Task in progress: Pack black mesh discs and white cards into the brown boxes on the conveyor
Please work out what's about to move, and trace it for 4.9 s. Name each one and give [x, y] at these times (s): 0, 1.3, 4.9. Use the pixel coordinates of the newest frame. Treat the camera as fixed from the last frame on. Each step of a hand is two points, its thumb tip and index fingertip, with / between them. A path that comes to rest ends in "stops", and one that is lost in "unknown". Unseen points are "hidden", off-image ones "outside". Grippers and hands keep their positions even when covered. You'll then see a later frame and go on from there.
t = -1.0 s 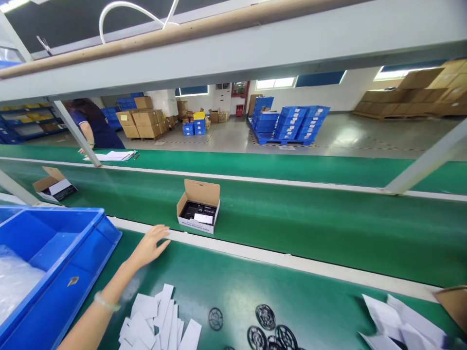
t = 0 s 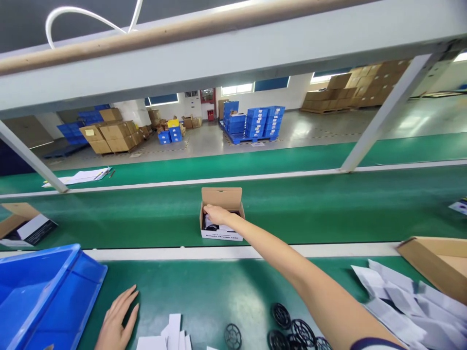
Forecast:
white paper packet: [209, 220] [255, 223] hidden
left hand: [137, 310]/[139, 296] outside/[242, 348] [140, 221]/[138, 221]
right hand: [208, 218]/[205, 216] [292, 310]/[279, 308] unknown

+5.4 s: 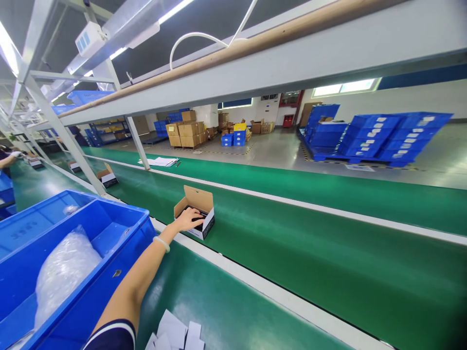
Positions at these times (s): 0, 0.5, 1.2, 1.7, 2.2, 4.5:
small white card: [196, 221] [204, 229] stops
white paper packet: hidden [259, 242] [211, 221] hidden hidden hidden
left hand: [202, 219]/[203, 218] [179, 263]/[182, 253] [176, 258]/[181, 254] unknown

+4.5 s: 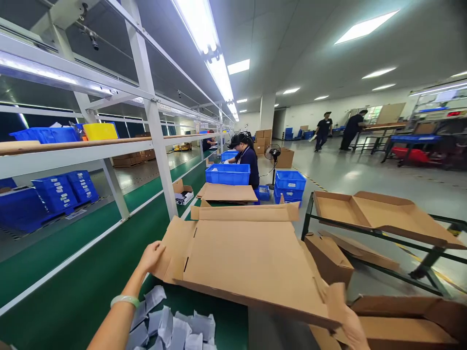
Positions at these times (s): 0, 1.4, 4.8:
large brown cardboard tray: [244, 256] [235, 266] hidden
right hand: [324, 297]/[317, 284] [160, 304]/[152, 301] unknown

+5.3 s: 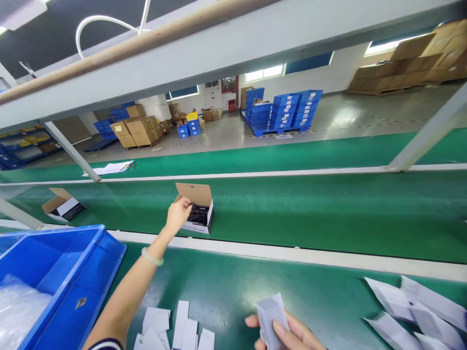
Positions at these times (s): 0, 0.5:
left hand: [191, 208]/[192, 206] [208, 209]/[206, 215]

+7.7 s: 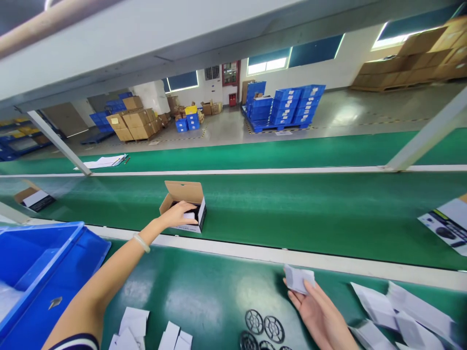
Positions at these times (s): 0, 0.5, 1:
white paper packet: [298, 279] [203, 206] [200, 212]
left hand: [195, 220]/[196, 208] [152, 304]/[158, 290] [139, 329]/[146, 309]
right hand: [302, 279]/[296, 270] [202, 208]/[202, 200] [199, 210]/[200, 211]

